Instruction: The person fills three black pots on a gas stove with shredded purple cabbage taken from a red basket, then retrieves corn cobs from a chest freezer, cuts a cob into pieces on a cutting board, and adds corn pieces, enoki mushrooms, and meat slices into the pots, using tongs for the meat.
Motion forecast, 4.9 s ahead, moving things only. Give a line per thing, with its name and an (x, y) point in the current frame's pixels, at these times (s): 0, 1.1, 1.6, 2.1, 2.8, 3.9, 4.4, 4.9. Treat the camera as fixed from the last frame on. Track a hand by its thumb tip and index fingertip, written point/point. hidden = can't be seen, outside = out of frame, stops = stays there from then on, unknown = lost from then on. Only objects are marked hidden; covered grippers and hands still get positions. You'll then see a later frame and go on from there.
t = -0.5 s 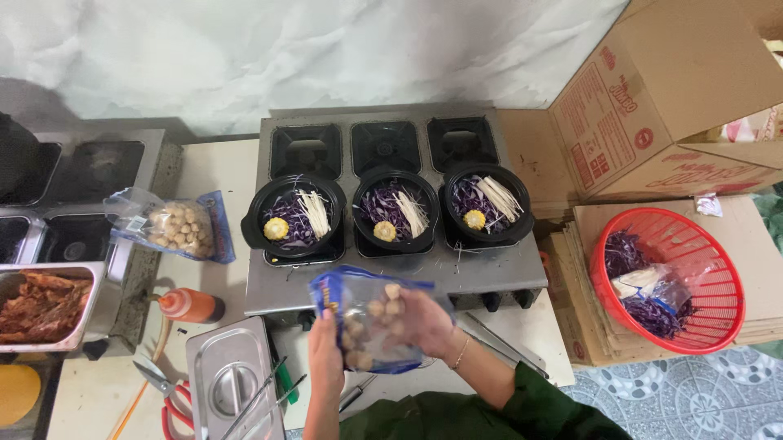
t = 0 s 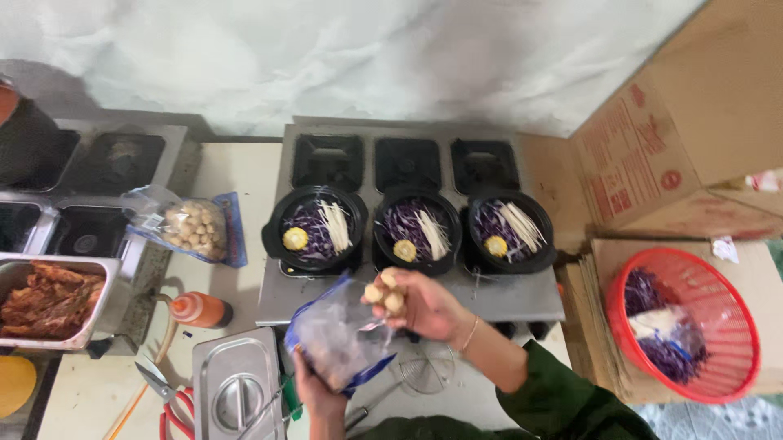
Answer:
clear blue-edged bag of brown meatballs: (340, 336) (302, 339) (324, 334) (401, 310) (429, 329) (367, 322) (396, 363) outside
handful of brown meatballs: (385, 295) (333, 236) (326, 249) stops
left hand: (297, 355)/(318, 335) (262, 369)/(282, 345) (285, 355)/(306, 333) (342, 309)/(367, 296) (377, 320)/(384, 306) (320, 339)/(343, 331) (328, 341)/(361, 341) (328, 426)/(292, 384)
right hand: (396, 277)/(384, 286) (331, 222)/(323, 224) (403, 188)/(388, 199) (434, 340)/(419, 324) (404, 355)/(394, 329) (403, 223)/(400, 216) (412, 415)/(390, 319) (354, 400)/(335, 402)

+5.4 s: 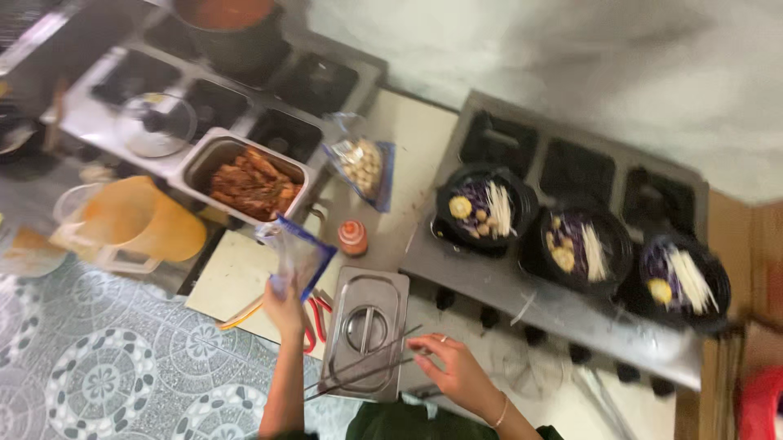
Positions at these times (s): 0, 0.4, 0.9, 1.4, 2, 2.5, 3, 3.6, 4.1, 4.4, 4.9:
clear blue-edged bag of brown meatballs: (294, 254) (313, 262) (316, 269) stops
steel pan lid with handle: (366, 330) (366, 330) (368, 330) (363, 331) (241, 306) (250, 192) (258, 192) stops
metal tongs with black tips: (365, 363) (378, 362) (410, 361) (398, 400) (396, 391) (433, 397) (474, 414) (342, 340) (342, 336) (349, 336) (334, 333)
pink raw meat slices: hidden hidden hidden hidden (383, 341) (383, 341) (383, 341) (383, 341) (383, 341) (386, 334) (399, 360)
left hand: (292, 271)/(285, 271) (328, 312)/(316, 307) (367, 318)/(357, 315) (364, 317)/(354, 318) (246, 299)/(247, 298) (263, 180)/(257, 189) (313, 256)/(304, 248) (355, 379)/(355, 375) (356, 368)/(357, 356) (357, 368)/(358, 356) (343, 369)/(341, 364)
right hand: (416, 359)/(408, 343) (365, 386)/(367, 354) (427, 378)/(428, 363) (408, 361)/(403, 355) (401, 403)/(403, 375) (413, 406)/(411, 389) (490, 420)/(476, 406) (408, 378)/(391, 362) (393, 366)/(390, 346) (373, 332)/(380, 305) (396, 359)/(395, 330)

